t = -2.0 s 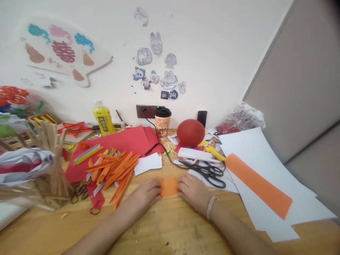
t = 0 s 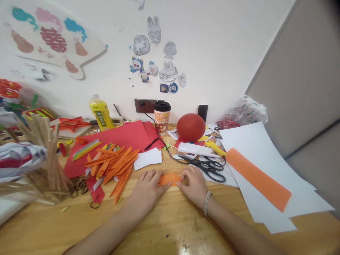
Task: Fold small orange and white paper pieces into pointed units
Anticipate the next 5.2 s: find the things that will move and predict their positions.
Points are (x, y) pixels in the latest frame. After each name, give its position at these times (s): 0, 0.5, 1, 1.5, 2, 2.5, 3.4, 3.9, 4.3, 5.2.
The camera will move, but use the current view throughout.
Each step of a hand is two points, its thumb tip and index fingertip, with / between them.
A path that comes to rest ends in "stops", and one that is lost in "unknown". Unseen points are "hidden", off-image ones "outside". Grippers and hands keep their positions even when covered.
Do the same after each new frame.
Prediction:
small orange paper piece: (171, 179) (169, 180) (162, 189) (167, 185) (167, 185) stops
left hand: (163, 188)/(171, 184) (150, 193)/(159, 189) (158, 192)/(158, 178) (159, 190)/(159, 187) (153, 187)/(161, 182) (159, 187)/(158, 193) (162, 189)/(168, 189) (152, 193)/(159, 196) (156, 193)/(165, 187) (158, 180)/(155, 188)
right hand: (179, 182)/(182, 182) (180, 182)/(182, 180) (170, 216)/(158, 210) (179, 186)/(174, 185) (176, 186)/(172, 185) (176, 187)/(177, 189) (178, 185)/(174, 186) (181, 188)/(171, 189) (180, 192)/(174, 193) (176, 179)/(182, 183)

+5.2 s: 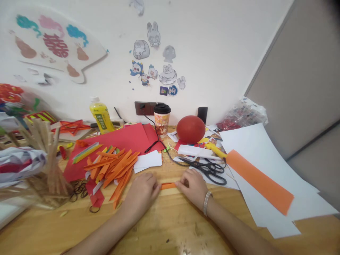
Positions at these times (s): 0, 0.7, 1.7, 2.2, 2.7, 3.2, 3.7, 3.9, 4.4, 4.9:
small orange paper piece: (168, 186) (169, 192) (172, 188) (174, 186) (170, 191) (170, 191) (167, 193) (127, 160) hidden hidden
left hand: (159, 183)/(156, 191) (161, 200)/(168, 198) (170, 204)/(175, 191) (153, 209)/(157, 198) (157, 208)/(161, 194) (156, 200)/(160, 197) (148, 194)/(154, 198) (119, 168)/(122, 169) (138, 170)/(143, 163) (138, 170)/(142, 175)
right hand: (177, 182)/(183, 186) (174, 193)/(173, 197) (175, 186)/(181, 185) (186, 183)/(185, 184) (183, 187)/(184, 186) (185, 187)/(186, 186) (180, 191)/(178, 191) (183, 184)/(179, 178) (180, 190)/(175, 188) (180, 189)/(176, 192)

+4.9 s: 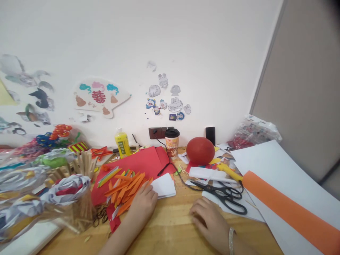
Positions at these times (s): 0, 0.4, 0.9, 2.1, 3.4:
small white paper piece: (163, 186) (182, 219) (186, 221) (181, 230) (184, 228)
small white paper piece: hidden hidden (187, 210) (173, 195) (173, 195)
left hand: (153, 193)/(156, 198) (175, 228)/(175, 234) (173, 226)/(179, 209) outside/(195, 253) outside/(195, 242)
right hand: (195, 217)/(191, 220) (190, 229)/(188, 225) (194, 215)/(195, 223) (193, 227)/(191, 233) (193, 224)/(189, 217)

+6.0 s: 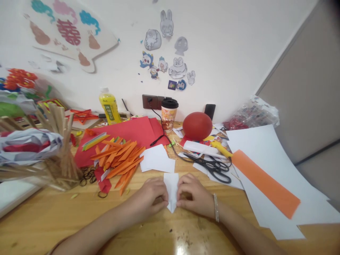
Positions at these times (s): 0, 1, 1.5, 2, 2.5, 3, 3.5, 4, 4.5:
left hand: (169, 200)/(168, 205) (170, 194)/(169, 197) (170, 194)/(167, 197) (168, 194)/(164, 191) (169, 197)/(176, 191) (170, 204)/(177, 197) (165, 198)/(170, 195) (165, 204)/(168, 199) (166, 197)/(169, 201)
right hand: (175, 206)/(178, 202) (173, 200)/(178, 198) (175, 200)/(178, 194) (174, 203)/(177, 189) (179, 188)/(177, 190) (184, 190)/(175, 192) (181, 195)/(175, 198) (179, 187)/(179, 192) (176, 194)/(179, 197)

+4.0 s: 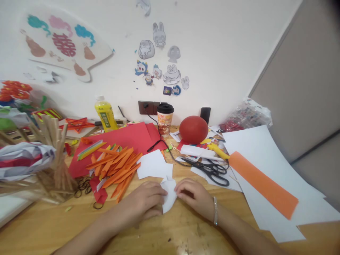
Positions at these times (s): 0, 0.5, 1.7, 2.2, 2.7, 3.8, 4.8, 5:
left hand: (163, 212)/(166, 206) (164, 204)/(167, 208) (168, 210)/(169, 215) (169, 201)/(168, 206) (169, 198)/(168, 203) (169, 199)/(167, 202) (159, 194)/(169, 192) (163, 198)/(167, 202)
right hand: (177, 193)/(178, 198) (174, 201)/(178, 203) (176, 206)/(177, 206) (174, 203)/(176, 202) (174, 202)/(177, 202) (177, 202)/(176, 196) (183, 202)/(179, 190) (183, 199)/(182, 194)

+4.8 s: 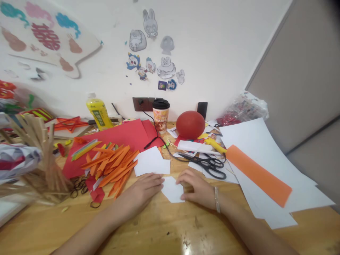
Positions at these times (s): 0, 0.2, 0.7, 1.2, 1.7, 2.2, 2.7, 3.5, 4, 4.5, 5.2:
small white paper piece: (173, 190) (171, 189) (171, 186) (170, 183) (170, 183) (169, 184) (169, 193) (168, 187) (169, 185) stops
left hand: (157, 191)/(167, 188) (161, 195)/(165, 197) (163, 190)/(162, 196) (162, 186)/(161, 193) (160, 184)/(159, 188) (155, 193)/(162, 190) (158, 198)/(161, 188) (158, 189)/(163, 185) (160, 190)/(163, 192) (159, 184)/(159, 191) (159, 182)/(157, 189)
right hand: (181, 197)/(177, 186) (181, 194)/(180, 190) (177, 193)/(181, 194) (179, 187)/(180, 190) (179, 185)/(182, 189) (179, 185)/(182, 185) (178, 204)/(175, 204) (177, 191)/(177, 191) (176, 190)/(177, 191) (177, 186)/(178, 188) (177, 184)/(179, 187)

